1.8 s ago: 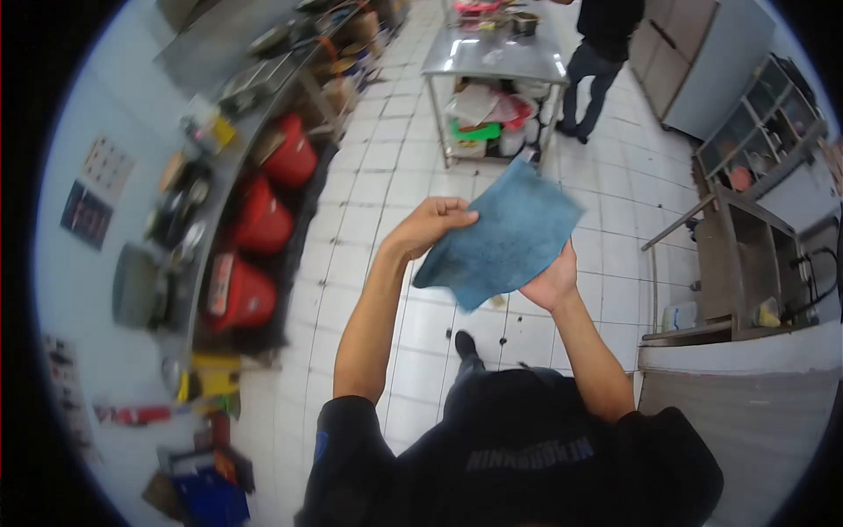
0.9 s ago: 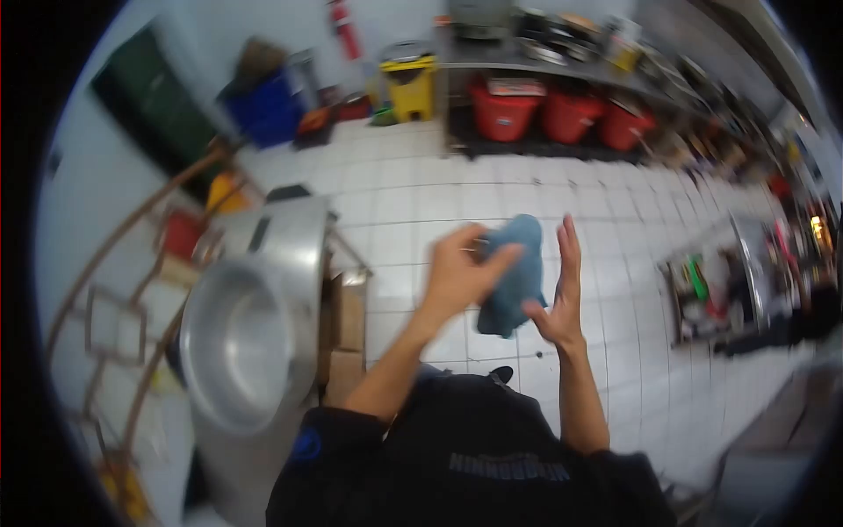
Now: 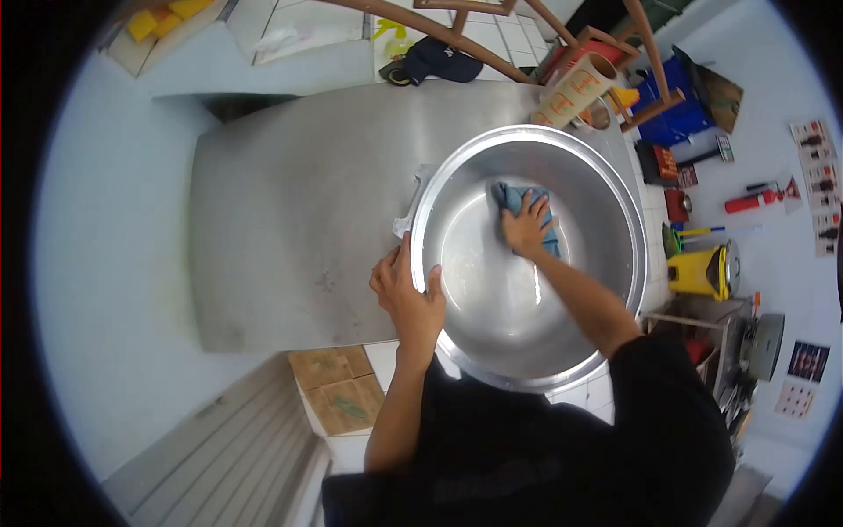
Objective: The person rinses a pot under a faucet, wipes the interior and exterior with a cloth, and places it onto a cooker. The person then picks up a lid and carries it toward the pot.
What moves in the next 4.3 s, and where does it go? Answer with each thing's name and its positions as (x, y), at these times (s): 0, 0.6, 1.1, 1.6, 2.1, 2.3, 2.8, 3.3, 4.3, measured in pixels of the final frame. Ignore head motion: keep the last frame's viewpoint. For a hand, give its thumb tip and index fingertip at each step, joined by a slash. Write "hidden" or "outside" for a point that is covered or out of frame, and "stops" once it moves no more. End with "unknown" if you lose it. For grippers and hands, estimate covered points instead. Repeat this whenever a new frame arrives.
blue cloth: (527, 215) (472, 270) (487, 251) (529, 228) (547, 236) (531, 318) (548, 269) (464, 287) (424, 238)
large metal pot: (527, 258) (525, 257) (523, 259) (518, 259) (516, 259) (521, 259) (500, 239) (519, 258) (531, 253)
left hand: (437, 270)/(396, 239) (420, 273)/(406, 234) (423, 271)/(408, 239) (414, 261)/(399, 242) (411, 256)/(398, 239) (416, 260)/(404, 244) (418, 277)/(405, 262) (417, 261)/(406, 244) (393, 251)/(400, 236)
right hand: (509, 212)/(532, 191) (478, 304)/(441, 286) (469, 268)/(466, 234) (508, 234)/(514, 205) (533, 245)/(539, 215) (523, 329)/(526, 325) (555, 254)/(553, 255) (474, 326)/(448, 305) (419, 259)/(417, 245)

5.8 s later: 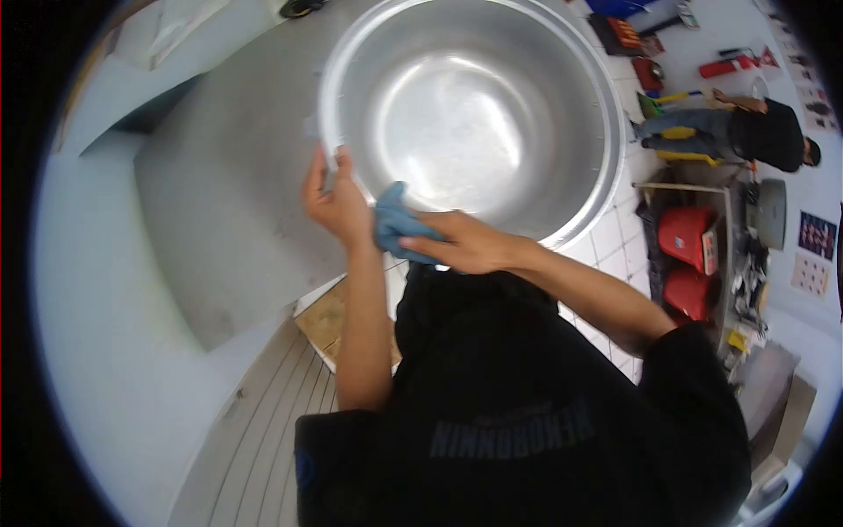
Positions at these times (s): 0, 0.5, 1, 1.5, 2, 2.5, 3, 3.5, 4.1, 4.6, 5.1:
blue cloth: (402, 228) (596, 134) (587, 83) (477, 249) (496, 248) (562, 50) outside outside outside (420, 187) (350, 108)
large metal pot: (469, 126) (483, 123) (488, 121) (482, 125) (484, 125) (480, 115) (459, 114) (471, 108) stops
left hand: (339, 150)/(320, 144) (339, 150)/(319, 144) (328, 156)/(306, 150) (329, 150)/(302, 147) (330, 148)/(302, 146) (323, 148)/(295, 144) (328, 168)/(296, 160) (340, 157)/(312, 148) (345, 155)/(321, 142) (319, 166)/(322, 148) (347, 157)/(315, 141)
right hand: (408, 244)/(406, 235) (590, 177)/(585, 155) (579, 106)/(578, 95) (488, 269)/(467, 258) (510, 281)/(490, 270) (555, 80)/(550, 60) (478, 22)/(475, 20) (422, 27)/(398, 11) (465, 8)/outside (425, 169)/(403, 166) (350, 112)/(357, 102)

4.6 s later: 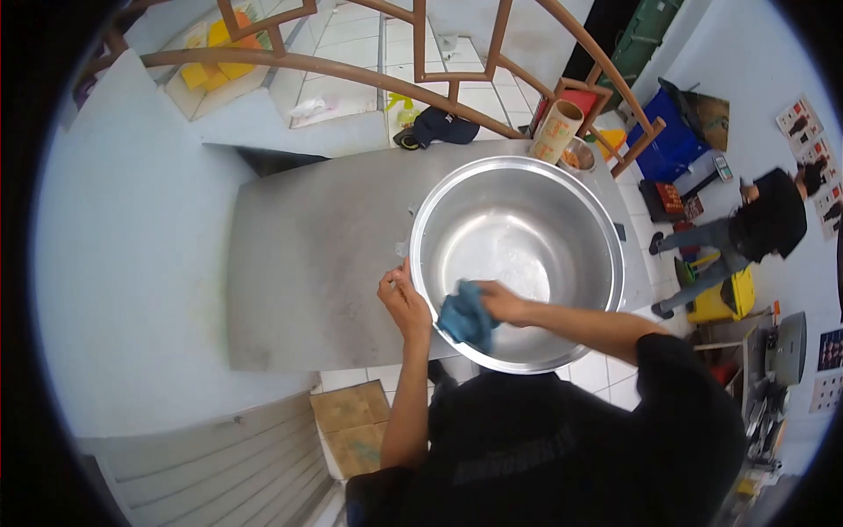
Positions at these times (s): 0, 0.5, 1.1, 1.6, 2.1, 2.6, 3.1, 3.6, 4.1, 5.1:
blue cloth: (466, 315) (432, 241) (544, 188) (479, 306) (577, 273) (572, 257) (476, 299) (511, 273) (496, 279) (477, 231)
left hand: (403, 275)/(406, 263) (422, 276)/(403, 257) (420, 287)/(402, 257) (420, 276)/(400, 255) (419, 272)/(403, 260) (418, 269)/(405, 258) (416, 271)/(401, 259) (419, 274)/(405, 261) stops
right hand: (473, 302)/(458, 296) (432, 244)/(437, 239) (537, 173)/(532, 183) (494, 297)/(473, 287) (587, 293)/(583, 285) (585, 281)/(581, 270) (508, 319)/(476, 311) (523, 301)/(507, 282) (512, 302)/(504, 294) (454, 250)/(465, 228)

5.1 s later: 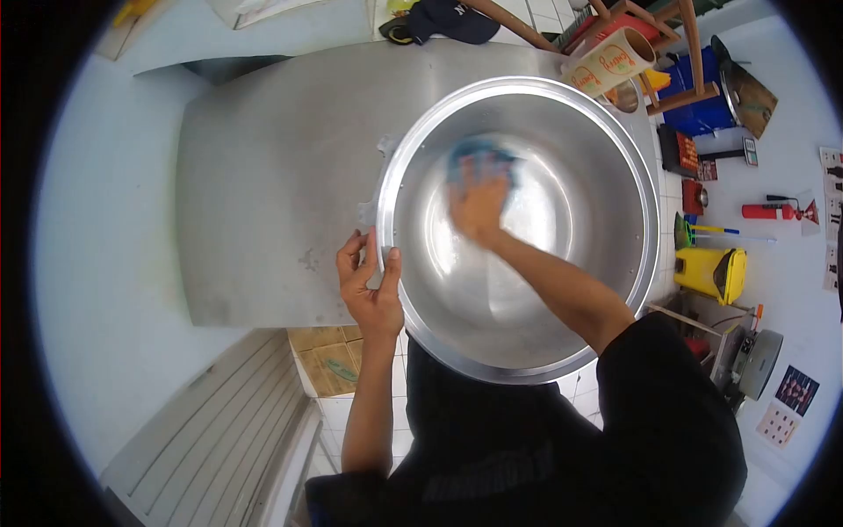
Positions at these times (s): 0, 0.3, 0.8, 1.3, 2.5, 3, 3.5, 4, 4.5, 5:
blue cloth: (479, 163) (442, 258) (485, 266) (422, 283) (581, 338) (618, 300) (647, 276) (631, 290) (594, 338) (604, 285)
large metal pot: (516, 229) (516, 229) (519, 226) (524, 230) (549, 242) (553, 244) (554, 234) (554, 260) (547, 280) (527, 282)
left hand: (394, 251)/(375, 230) (392, 252)/(375, 231) (388, 244)/(373, 228) (347, 309)/(385, 271) (338, 334)/(338, 332) (423, 306)/(398, 290) (397, 311)/(365, 294) (402, 323)/(406, 300) (447, 346)/(451, 339) (448, 370)/(450, 354)
right hand: (447, 186)/(464, 157) (463, 284)/(441, 275) (482, 262)/(487, 258) (423, 295)/(427, 262) (590, 346)/(578, 337) (610, 329)/(617, 309) (644, 305)/(636, 283) (625, 295)/(631, 281) (578, 340)/(596, 327) (628, 279)/(632, 256)

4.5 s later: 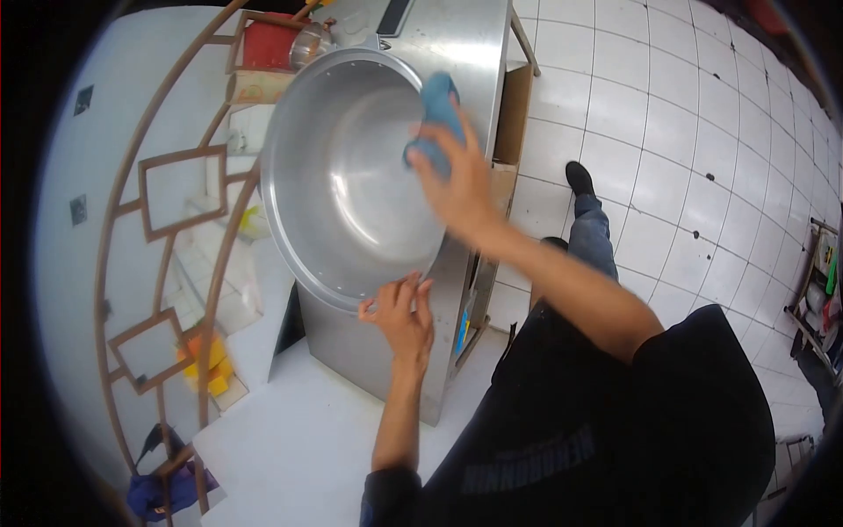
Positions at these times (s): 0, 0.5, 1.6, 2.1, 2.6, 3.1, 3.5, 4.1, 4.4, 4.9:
blue cloth: (436, 121) (414, 87) (427, 127) (363, 70) (370, 85) (427, 98) (401, 150) (427, 97) (423, 105) (487, 127)
large metal pot: (361, 184) (377, 195) (378, 175) (380, 156) (373, 171) (357, 146) (351, 167) (374, 170) (369, 181) (374, 182)
left hand: (419, 284)/(415, 277) (450, 293)/(439, 282) (437, 212)/(434, 225) (473, 265)/(431, 243) (449, 251)/(439, 245) (411, 151)/(404, 160) (420, 241)/(405, 231) (449, 241)/(428, 216) (446, 234)/(434, 222) (428, 264)/(410, 234)
right hand: (422, 152)/(415, 123) (378, 74)/(382, 54) (424, 124)/(419, 108) (355, 57)/(348, 62) (374, 71)/(367, 81) (421, 72)/(416, 78) (385, 175)/(383, 150) (428, 94)/(424, 86) (426, 114)/(426, 109) (498, 100)/(472, 95)

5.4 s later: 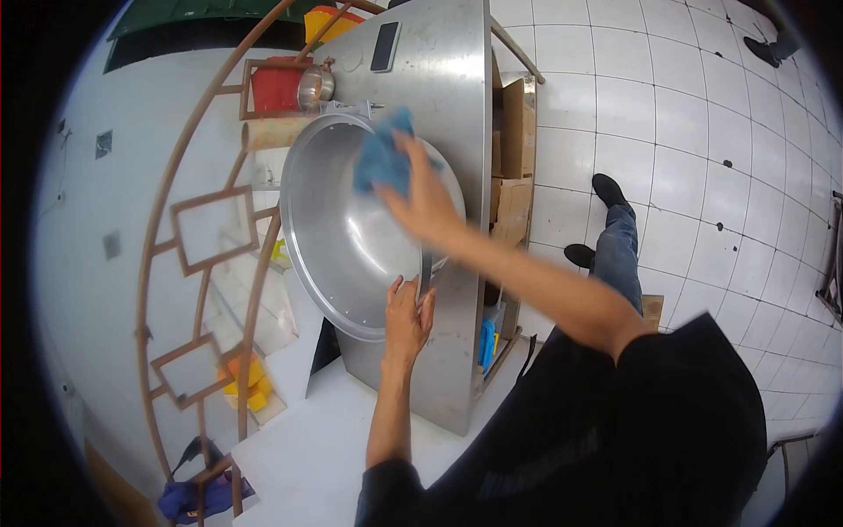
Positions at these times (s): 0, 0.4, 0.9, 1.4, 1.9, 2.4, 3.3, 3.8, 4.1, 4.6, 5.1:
blue cloth: (390, 157) (419, 227) (430, 174) (497, 187) (431, 252) (435, 162) (426, 232) (432, 248) (426, 220) (541, 243) (515, 280)
large metal pot: (370, 225) (369, 225) (373, 220) (380, 202) (384, 204) (383, 210) (379, 215) (375, 222) (372, 223) (365, 221) (351, 230)
left hand: (429, 291)/(423, 277) (434, 286)/(427, 272) (437, 251)/(428, 247) (402, 189)/(398, 192) (427, 299)/(422, 284) (417, 278)/(414, 283) (417, 313)/(410, 301) (426, 278)/(414, 259) (436, 291)/(422, 259) (409, 326)/(389, 306) (399, 322)/(395, 314)
right hand: (382, 189)/(400, 136) (419, 262)/(411, 223) (429, 161)/(436, 144) (502, 159)/(481, 173) (428, 274)/(425, 238) (430, 158)/(436, 137) (437, 284)/(421, 250) (427, 285)/(412, 251) (421, 266)/(416, 221) (546, 229)/(532, 241) (520, 260)/(522, 258)

